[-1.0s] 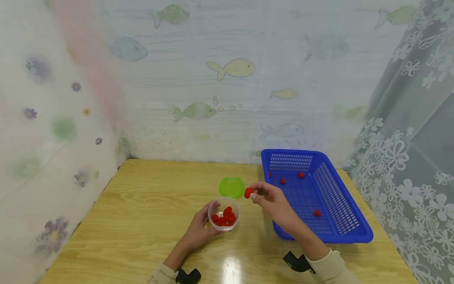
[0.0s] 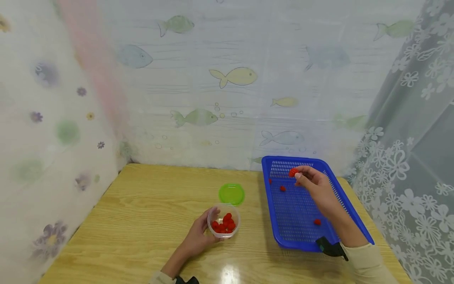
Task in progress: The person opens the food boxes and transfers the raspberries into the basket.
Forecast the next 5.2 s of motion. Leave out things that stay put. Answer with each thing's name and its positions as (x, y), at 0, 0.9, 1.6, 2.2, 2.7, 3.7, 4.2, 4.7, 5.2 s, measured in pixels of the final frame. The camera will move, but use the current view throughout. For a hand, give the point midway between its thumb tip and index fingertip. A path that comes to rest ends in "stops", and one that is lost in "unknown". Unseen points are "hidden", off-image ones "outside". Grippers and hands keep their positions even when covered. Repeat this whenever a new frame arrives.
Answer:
red raspberry: (294, 173) (302, 169) (305, 169) (285, 199) stops
right hand: (292, 174) (301, 169) (303, 168) (305, 168) (297, 170) (227, 217) (224, 217) (226, 217) (222, 218)

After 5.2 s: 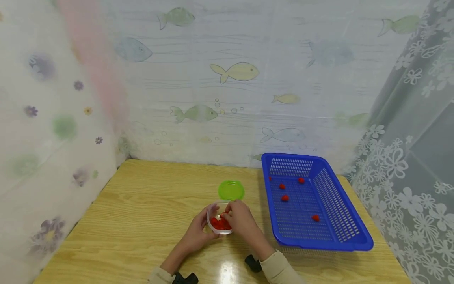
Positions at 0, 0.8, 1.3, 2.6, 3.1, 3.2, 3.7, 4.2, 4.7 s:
red raspberry: (226, 215) (223, 212) (223, 209) (224, 206) (229, 207) (231, 206) (249, 201) (277, 184) (297, 173)
right hand: (222, 216) (219, 215) (219, 211) (220, 205) (223, 206) (226, 206) (244, 200) (270, 186) (289, 173)

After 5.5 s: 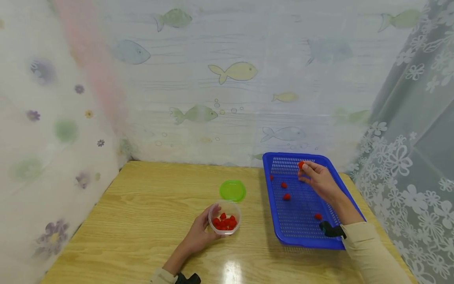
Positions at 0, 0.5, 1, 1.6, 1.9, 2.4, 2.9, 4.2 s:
red raspberry: (302, 165) (303, 165) (275, 203) stops
right hand: (298, 166) (299, 166) (297, 165) (286, 174) (278, 193) (238, 222) (228, 219) (220, 219)

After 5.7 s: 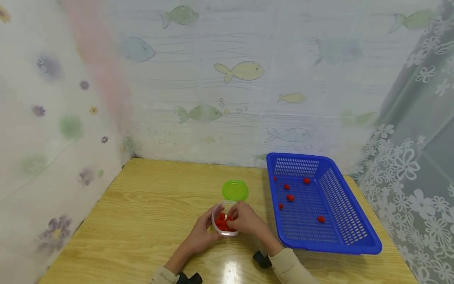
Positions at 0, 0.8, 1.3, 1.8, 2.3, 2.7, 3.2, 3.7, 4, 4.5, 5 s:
red raspberry: (230, 219) (227, 216) (230, 207) (231, 206) (231, 206) (234, 212) (246, 208) (264, 194) (273, 187) (288, 176) (295, 170)
right hand: (227, 222) (225, 216) (227, 210) (228, 208) (228, 207) (232, 211) (243, 207) (261, 195) (271, 187) (285, 177) (294, 170)

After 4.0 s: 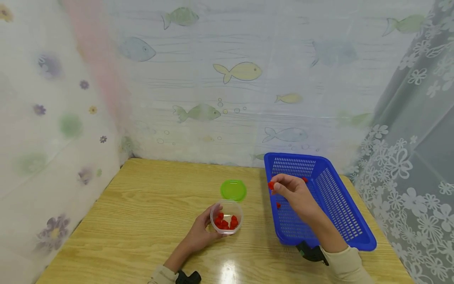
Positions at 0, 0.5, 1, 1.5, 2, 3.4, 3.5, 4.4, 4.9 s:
red raspberry: (272, 185) (286, 175) (293, 169) (298, 165) (301, 163) (308, 238) stops
right hand: (270, 185) (283, 176) (292, 169) (297, 166) (299, 163) (302, 162) (303, 161) (270, 192) (244, 199)

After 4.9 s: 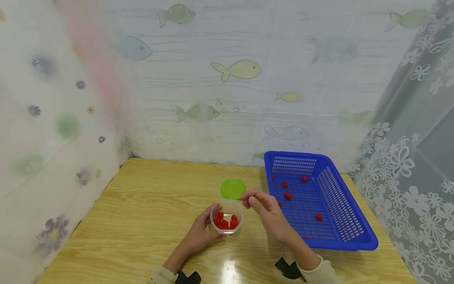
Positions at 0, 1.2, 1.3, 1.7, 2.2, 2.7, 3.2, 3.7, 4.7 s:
red raspberry: hidden hidden hidden hidden (226, 219) (226, 219) (226, 213) (229, 201) (246, 197)
right hand: (243, 200) (225, 212) (225, 212) (220, 219) (223, 226) (222, 222) (223, 214) (227, 202) (245, 196)

